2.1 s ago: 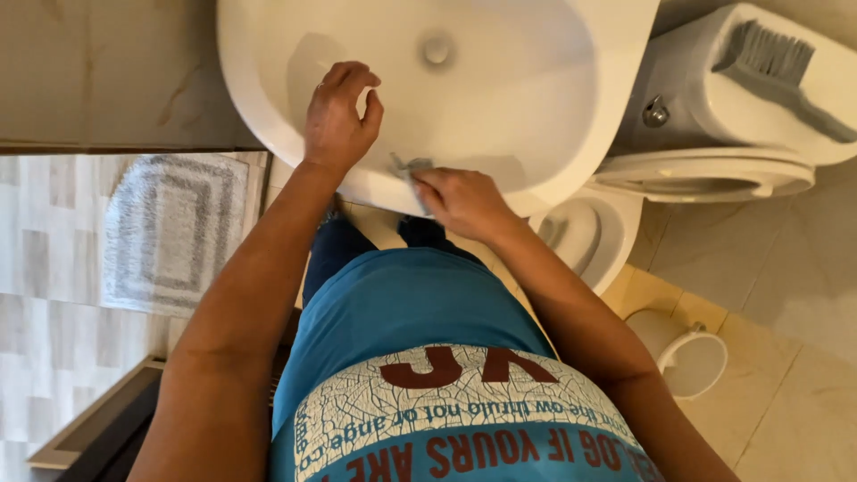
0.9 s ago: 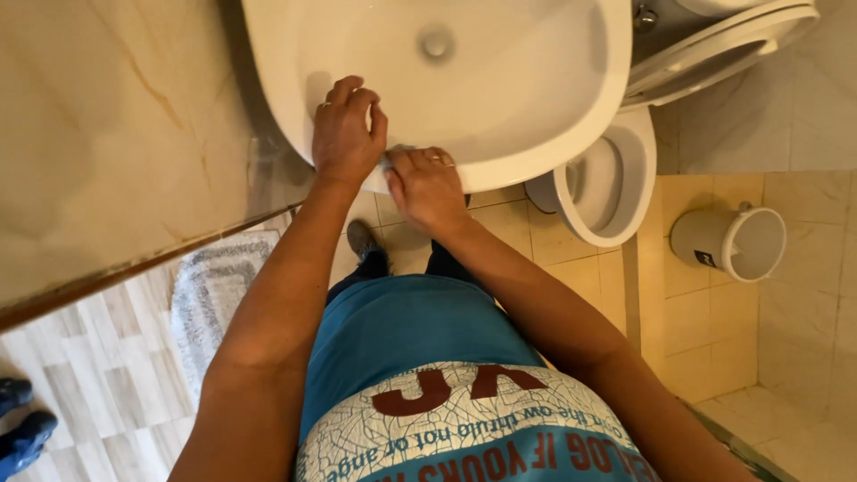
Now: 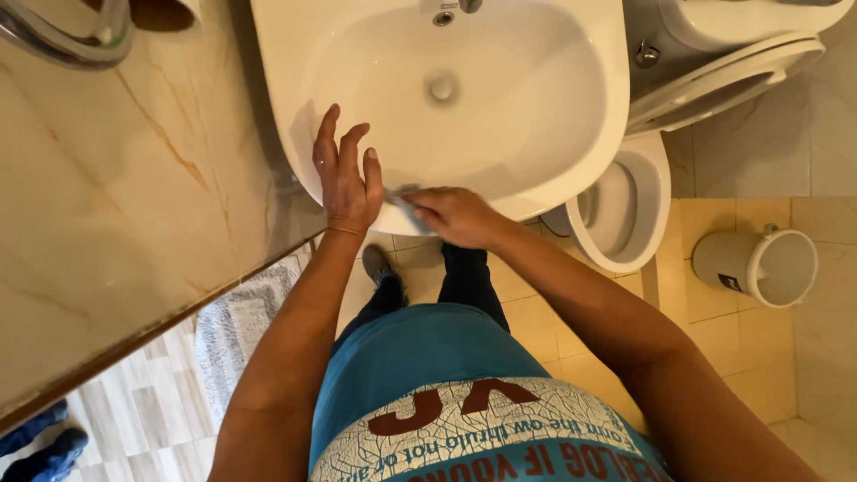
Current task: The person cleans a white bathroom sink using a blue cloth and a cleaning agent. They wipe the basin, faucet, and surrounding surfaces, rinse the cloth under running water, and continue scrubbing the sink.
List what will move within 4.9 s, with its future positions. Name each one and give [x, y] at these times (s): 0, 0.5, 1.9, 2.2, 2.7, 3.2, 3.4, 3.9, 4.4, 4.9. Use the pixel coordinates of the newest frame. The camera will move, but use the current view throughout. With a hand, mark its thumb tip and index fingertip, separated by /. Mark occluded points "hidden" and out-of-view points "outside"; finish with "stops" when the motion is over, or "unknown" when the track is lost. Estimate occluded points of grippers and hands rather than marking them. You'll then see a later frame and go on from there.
blue cloth: [406, 202] hidden [424, 209] [455, 209] [426, 215] [560, 175] [606, 122] outside outside outside
left hand: [369, 150]/[366, 129] [367, 152]/[358, 124] [375, 147]/[366, 134] [377, 150]/[372, 151] [379, 150]/[373, 154] [389, 156]/[370, 129] [424, 170]/[400, 138] [430, 160]/[406, 138] [429, 155]/[404, 137] [423, 155]/[394, 135]
right hand: [413, 210]/[403, 202] [356, 191]/[346, 180] [428, 215]/[432, 213] [457, 213]/[454, 207] [434, 223]/[437, 201] [531, 191]/[561, 160] [571, 150]/[611, 119] [575, 35]/outside [497, 3]/outside [418, 22]/outside

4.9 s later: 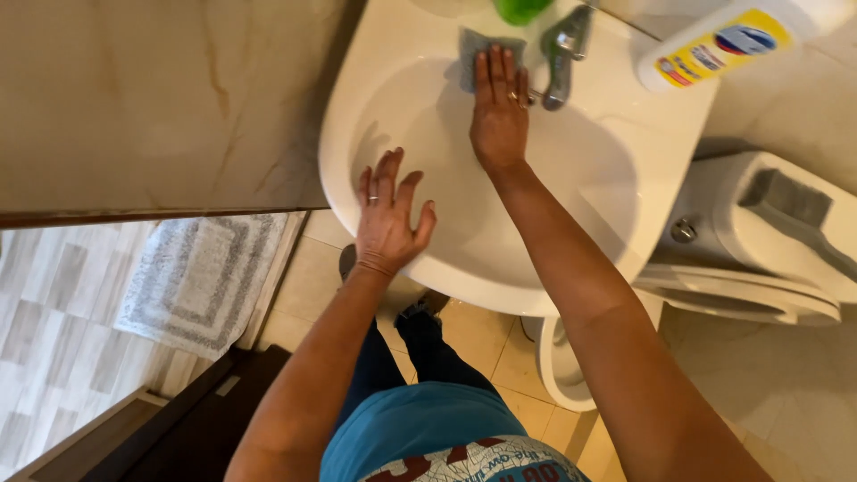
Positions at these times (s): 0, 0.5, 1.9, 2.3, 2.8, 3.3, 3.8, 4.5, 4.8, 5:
blue cloth: [489, 60] [332, 107] [529, 284] [523, 280] [603, 261] [395, 229] [491, 182] [602, 127] [598, 118] [612, 61]
left hand: [430, 204]/[418, 172] [372, 197]/[370, 163] [423, 195]/[421, 183] [404, 181]/[400, 167] [407, 184]/[402, 165] [361, 143]/[359, 123] [362, 137]/[367, 112] [394, 155]/[396, 132] stops
right hand: [497, 93]/[483, 55] [338, 151]/[328, 112] [555, 296]/[554, 279] [518, 299]/[529, 272] [574, 278]/[602, 255] [401, 237]/[400, 219] [335, 177]/[350, 147] [588, 119]/[621, 147] [547, 124]/[593, 106] [566, 94]/[590, 54]

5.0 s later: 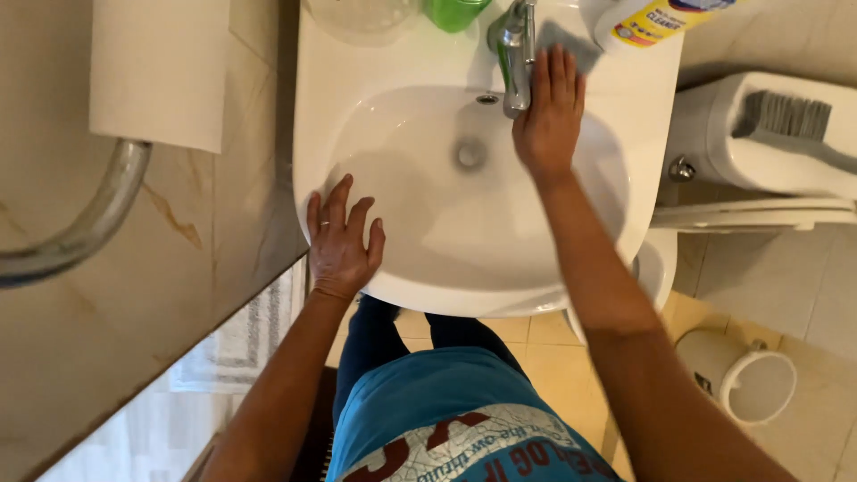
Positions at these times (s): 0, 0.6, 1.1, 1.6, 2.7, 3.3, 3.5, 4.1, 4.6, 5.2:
blue cloth: [568, 51] [442, 101] [442, 104] [577, 216] [430, 273] [544, 261] [520, 272] [599, 176] [457, 262] [363, 142]
left hand: [375, 217]/[370, 197] [373, 222]/[363, 203] [374, 221]/[363, 202] [377, 222]/[367, 208] [372, 223]/[364, 204] [377, 225]/[370, 212] [378, 224]/[369, 215] [393, 228]/[382, 216] [391, 227]/[380, 215] [379, 228]/[372, 195]
right hand: [529, 94]/[543, 49] [434, 130]/[425, 114] [438, 121]/[423, 111] [570, 233]/[579, 225] [433, 272]/[425, 266] [535, 279]/[526, 266] [523, 286]/[513, 273] [581, 221]/[581, 187] [461, 273]/[451, 259] [345, 194]/[357, 145]

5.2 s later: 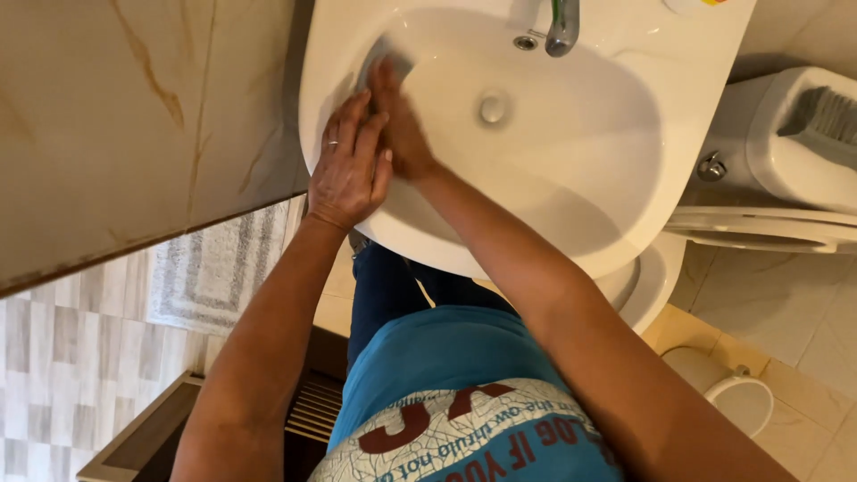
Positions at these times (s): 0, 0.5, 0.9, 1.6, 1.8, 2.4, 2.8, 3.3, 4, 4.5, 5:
blue cloth: [386, 63] [509, 57] [427, 54] [543, 166] [531, 102] [496, 103] [514, 118] [517, 189] [534, 91] [527, 88] [522, 63]
left hand: [388, 152]/[387, 113] [387, 145]/[387, 117] [390, 146]/[389, 116] [397, 147]/[392, 125] [395, 148]/[391, 128] [393, 150]/[389, 135] [393, 147]/[389, 132] [393, 146]/[389, 135] outside outside [473, 65]/[477, 53]
right hand: [357, 119]/[379, 65] [487, 70]/[538, 57] [393, 110]/[403, 55] [539, 204]/[529, 185] [519, 142]/[515, 118] [481, 112]/[504, 89] [503, 145]/[517, 98] [518, 201]/[517, 177] [542, 48]/[529, 51] [526, 48]/[529, 66] [521, 16]/[513, 25]

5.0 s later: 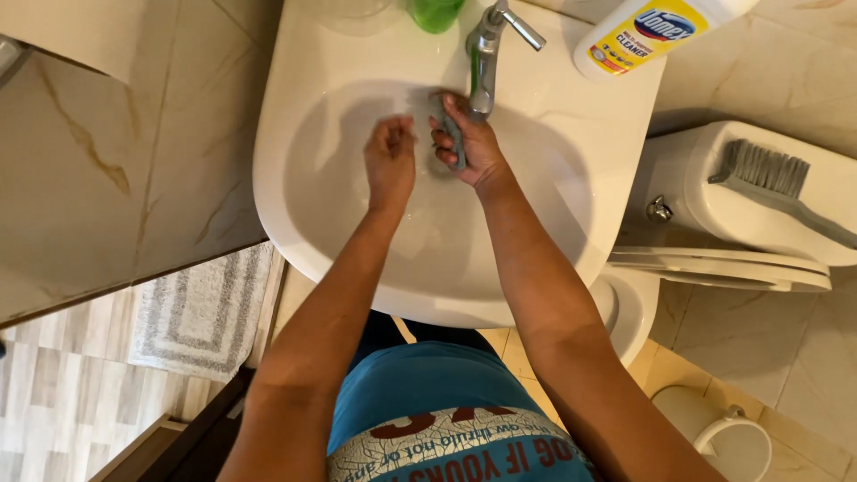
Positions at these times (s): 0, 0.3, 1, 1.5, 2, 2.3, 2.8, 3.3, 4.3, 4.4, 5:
blue cloth: [453, 131] [470, 148] [463, 157] [457, 165] [519, 207] [518, 223] [444, 245] [449, 265] [459, 300] [537, 296] [603, 134]
chrome faucet lever: [522, 28] [522, 28] [522, 28] [495, 16] [498, 62] hidden hidden hidden hidden hidden hidden
left hand: [410, 133]/[414, 122] [456, 139]/[465, 143] [502, 91]/[500, 69] [507, 56]/[505, 50] [485, 66]/[489, 68] [379, 146]/[395, 123] [326, 186]/[336, 162] [254, 172]/[271, 149] [381, 235]/[383, 226] [381, 237]/[383, 229] [376, 230]/[387, 220]
right hand: [446, 93]/[444, 99] [487, 89]/[477, 114] [464, 109]/[447, 116] [446, 133]/[449, 137] [499, 183]/[504, 218] [515, 197]/[517, 232] [446, 227]/[461, 233] [227, 224]/[234, 184] [445, 312]/[468, 288] [514, 310]/[550, 297] [577, 153]/[622, 128]

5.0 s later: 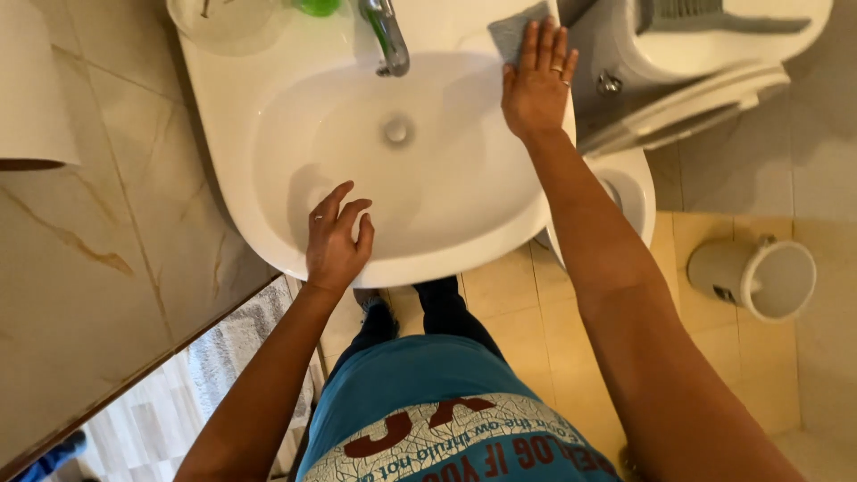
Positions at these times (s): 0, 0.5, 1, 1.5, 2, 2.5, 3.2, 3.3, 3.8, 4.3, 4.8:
blue cloth: [522, 36] outside outside outside [501, 46] outside [284, 46] [291, 51] [218, 6] outside [309, 37]
clear round plastic dish: [225, 19] [225, 19] [225, 19] [225, 19] [225, 19] [225, 19] [215, 35] [215, 46] [229, 160] [230, 153] [226, 55]
left hand: [363, 217]/[369, 204] outside outside outside outside [235, 32]/[223, 26] [178, 56]/[173, 56] [170, 70]/[169, 70] [210, 199]/[189, 197] [215, 198]/[196, 194] [209, 90]/[184, 85]
right hand: [508, 65]/[536, 22] [515, 16]/outside [417, 10]/[414, 2] outside [507, 79]/[508, 37] [428, 41]/[412, 11] [315, 68]/[285, 45] [304, 76]/[283, 58] [218, 64]/[201, 6] [227, 55]/outside [316, 73]/[288, 48]

